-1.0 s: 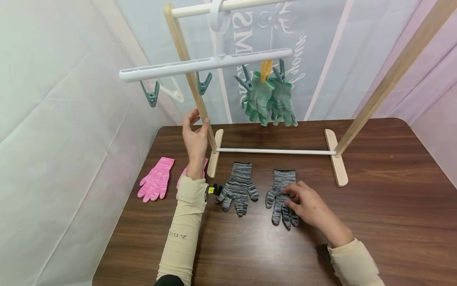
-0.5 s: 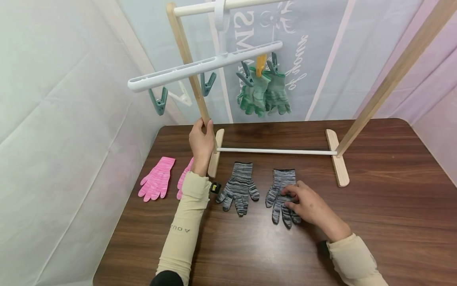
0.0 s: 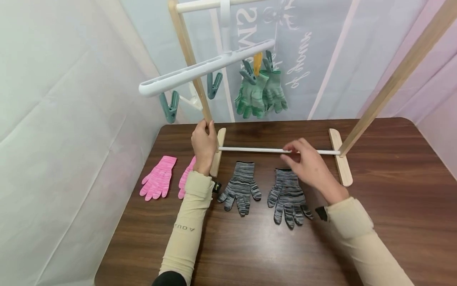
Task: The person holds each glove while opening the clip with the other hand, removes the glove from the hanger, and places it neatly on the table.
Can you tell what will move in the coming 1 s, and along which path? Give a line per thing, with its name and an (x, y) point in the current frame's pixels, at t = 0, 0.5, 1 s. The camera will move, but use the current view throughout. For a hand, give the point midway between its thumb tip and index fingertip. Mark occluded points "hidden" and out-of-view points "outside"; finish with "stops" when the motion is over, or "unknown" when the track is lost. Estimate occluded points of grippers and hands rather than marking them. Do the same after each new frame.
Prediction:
right hand: (287, 153) (266, 102) unknown

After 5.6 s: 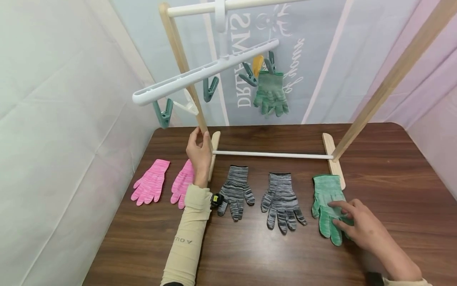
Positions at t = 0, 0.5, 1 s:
right hand: (337, 215) (332, 199) unknown

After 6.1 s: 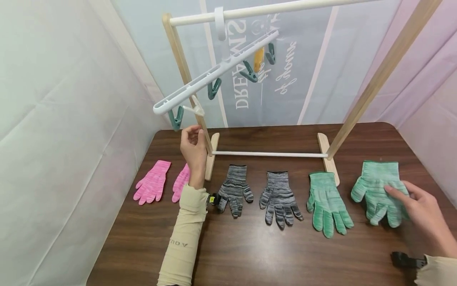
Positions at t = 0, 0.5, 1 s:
green knit glove: (379, 189) (381, 202) (382, 205)
right hand: (395, 183) (402, 194) (405, 201)

